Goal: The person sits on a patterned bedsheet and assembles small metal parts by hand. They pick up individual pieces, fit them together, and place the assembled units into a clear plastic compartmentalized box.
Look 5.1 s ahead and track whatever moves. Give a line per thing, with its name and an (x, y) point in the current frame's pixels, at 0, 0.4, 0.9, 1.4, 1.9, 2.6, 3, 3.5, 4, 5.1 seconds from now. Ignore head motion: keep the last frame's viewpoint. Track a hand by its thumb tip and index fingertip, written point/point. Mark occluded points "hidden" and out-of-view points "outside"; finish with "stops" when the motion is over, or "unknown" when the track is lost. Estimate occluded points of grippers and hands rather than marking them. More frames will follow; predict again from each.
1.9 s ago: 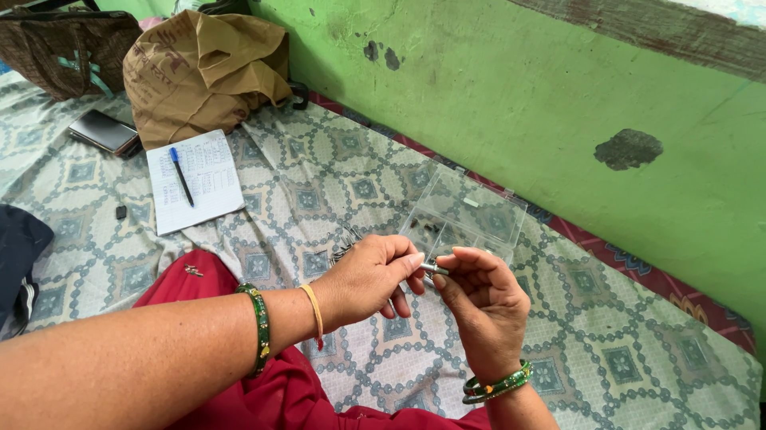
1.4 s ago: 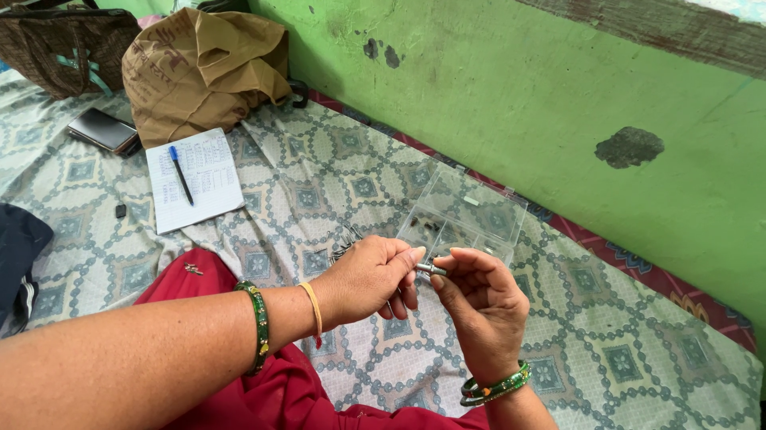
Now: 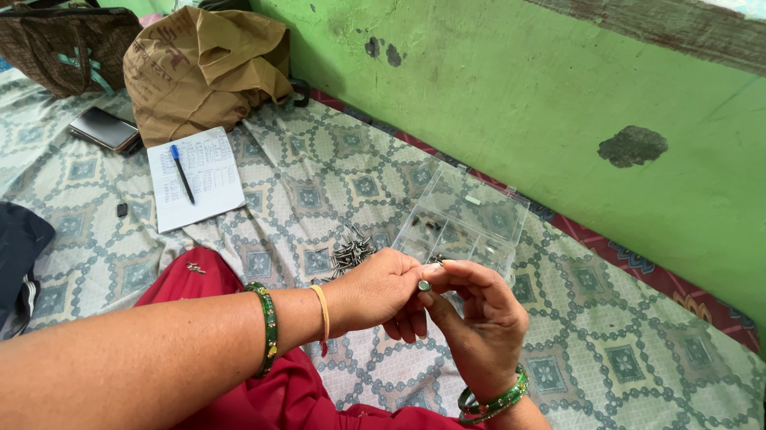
silver bolt: (424, 285) (424, 283) (428, 281) (440, 280) hidden (432, 257) (423, 254) (419, 261) (397, 253) hidden
left hand: (435, 264)/(425, 307) (433, 264)/(427, 304) (426, 266)/(432, 299) (436, 256)/(422, 296) (437, 261)/(432, 282) (423, 266)/(425, 263) (409, 266)/(412, 269) (380, 271)/(386, 274) (368, 266)/(374, 269) (392, 270)/(392, 269)
right hand: (426, 300)/(448, 264) (429, 299)/(448, 263) (430, 291)/(444, 267) (436, 289)/(455, 258) (453, 279)/(466, 254) (459, 265)/(455, 253) (448, 265)/(443, 255) (441, 268)/(437, 262) (433, 267)/(431, 253) (423, 263)/(419, 258)

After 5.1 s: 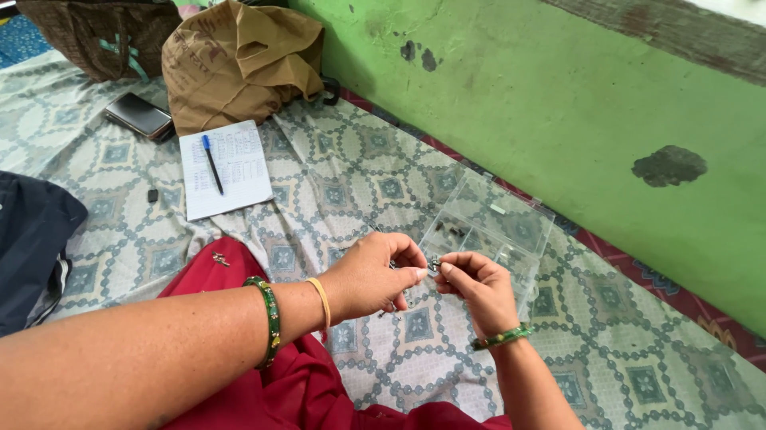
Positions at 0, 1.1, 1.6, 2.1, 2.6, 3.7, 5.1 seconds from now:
small dark screw: (433, 268) (452, 275) (460, 268) (458, 271) (462, 277) (464, 280) (456, 275)
left hand: (422, 272)/(421, 271) (448, 260)/(447, 288) (459, 270)/(455, 285) (457, 271)/(455, 277) (459, 286)/(455, 280) (459, 290)/(455, 283) (458, 252)/(452, 286)
right hand: (448, 266)/(444, 261) (449, 285)/(459, 263) (462, 281)/(469, 262) (460, 284)/(477, 253) (459, 288)/(482, 257) (458, 289)/(472, 274) (462, 285)/(461, 268)

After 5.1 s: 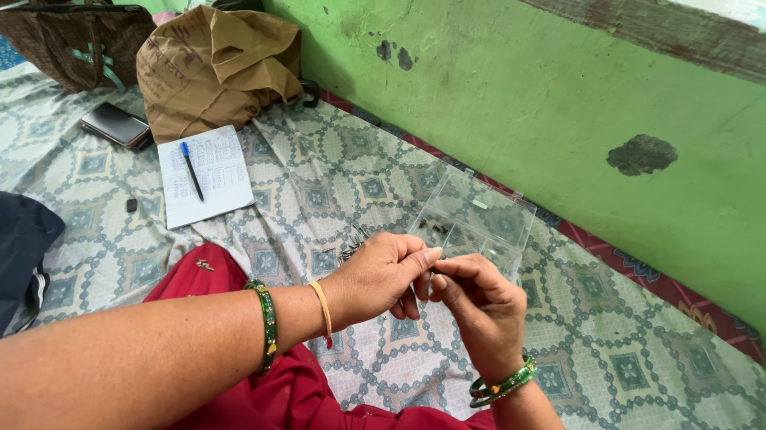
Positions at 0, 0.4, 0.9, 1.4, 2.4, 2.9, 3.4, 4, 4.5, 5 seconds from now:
small dark screw: (432, 274) (419, 279) (429, 267) (435, 258) hidden hidden hidden hidden hidden hidden
left hand: (433, 251)/(428, 285) (423, 262)/(412, 290) (406, 262)/(398, 297) (403, 273)/(396, 292) (372, 269)/(370, 286) (373, 269)/(371, 286) (370, 266)/(368, 284) (370, 268)/(366, 286) (378, 265)/(376, 280) (418, 259)/(421, 267)
right hand: (439, 283)/(437, 266) (425, 282)/(417, 270) (414, 282)/(405, 271) (447, 265)/(445, 257) (462, 229)/(459, 216) (408, 270)/(401, 263) (402, 302)/(388, 302) (386, 308)/(371, 294) (399, 270)/(393, 262) (430, 275)/(443, 236)

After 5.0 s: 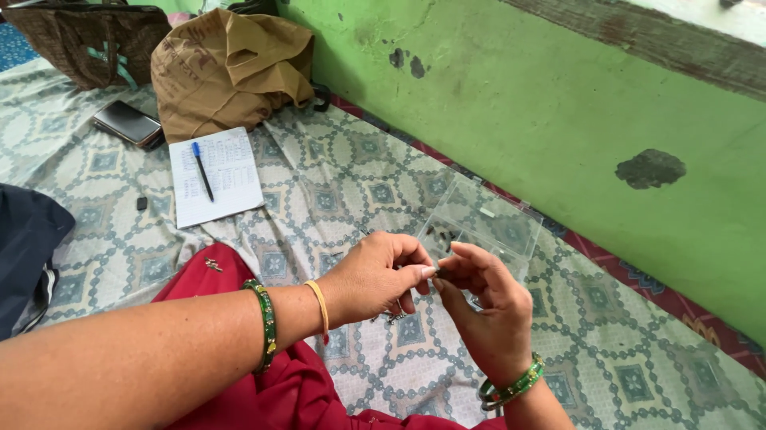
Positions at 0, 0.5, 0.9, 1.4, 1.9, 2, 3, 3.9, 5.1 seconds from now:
dark metal fastener with washer: (436, 272) (453, 271) (459, 277) (466, 272) hidden hidden (465, 282) stops
left hand: (428, 269)/(430, 277) (445, 257)/(446, 280) (452, 262)/(448, 292) (453, 263)/(452, 291) (472, 275)/(459, 277) (473, 281)/(456, 282) (450, 282)/(453, 283) (450, 273)/(452, 279) (451, 272)/(459, 274)
right hand: (439, 286)/(454, 247) (456, 283)/(461, 262) (454, 288)/(463, 262) (466, 282)/(467, 266) (471, 281)/(472, 267) (466, 289)/(470, 274) (468, 292)/(473, 277) (471, 293)/(477, 272) (461, 292)/(481, 256)

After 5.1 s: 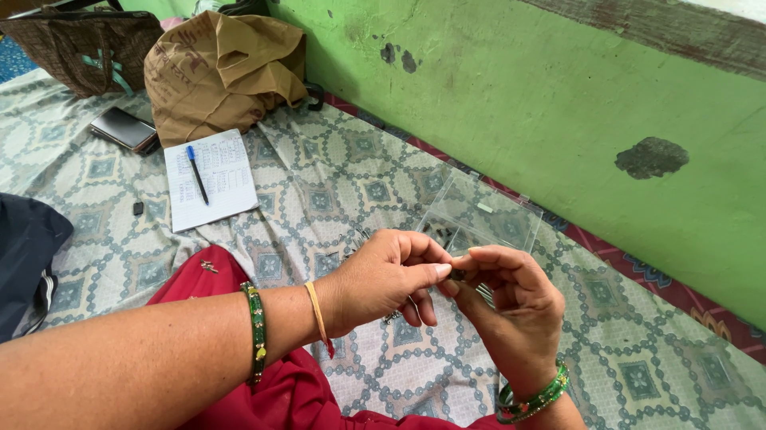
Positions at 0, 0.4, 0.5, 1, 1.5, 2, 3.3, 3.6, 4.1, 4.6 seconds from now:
dark metal fastener with washer: (457, 275) (459, 273) (462, 272) (475, 259) (471, 258) (467, 260) (489, 258) (502, 255) (488, 256) (483, 266)
left hand: (444, 268)/(453, 270) (446, 269)/(455, 265) (447, 268)/(456, 264) (466, 259)/(462, 261) (455, 259)/(459, 261) (451, 257)/(457, 255) (474, 251)/(483, 247) (489, 247)/(501, 244) (472, 250)/(482, 246) (468, 263)/(480, 259)
right hand: (455, 289)/(475, 251) (456, 289)/(478, 251) (459, 288)/(479, 252) (474, 273)/(488, 247) (470, 272)/(479, 246) (475, 270)/(479, 245) (496, 270)/(499, 243) (512, 263)/(517, 237) (495, 272)/(502, 245) (483, 281)/(485, 259)

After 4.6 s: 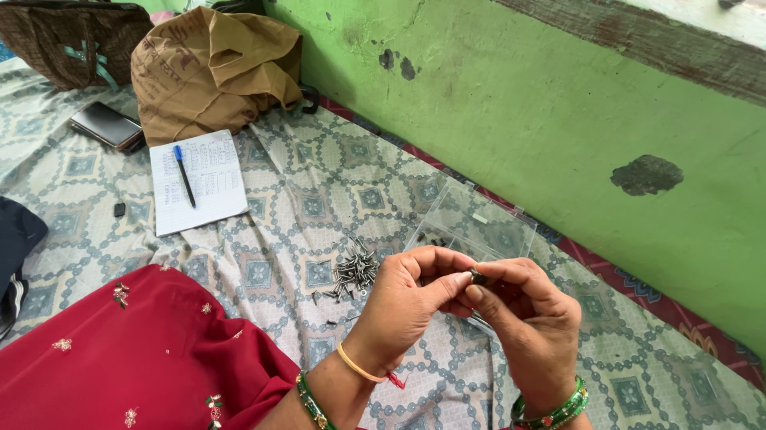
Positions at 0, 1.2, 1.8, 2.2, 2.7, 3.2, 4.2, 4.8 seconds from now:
right hand: (477, 292)/(479, 270) (479, 289)/(477, 269) (476, 291)/(477, 269) (477, 290)/(478, 270) (482, 287)/(483, 267) (490, 286)/(494, 260) (485, 285)/(490, 263) (488, 279)/(487, 263)

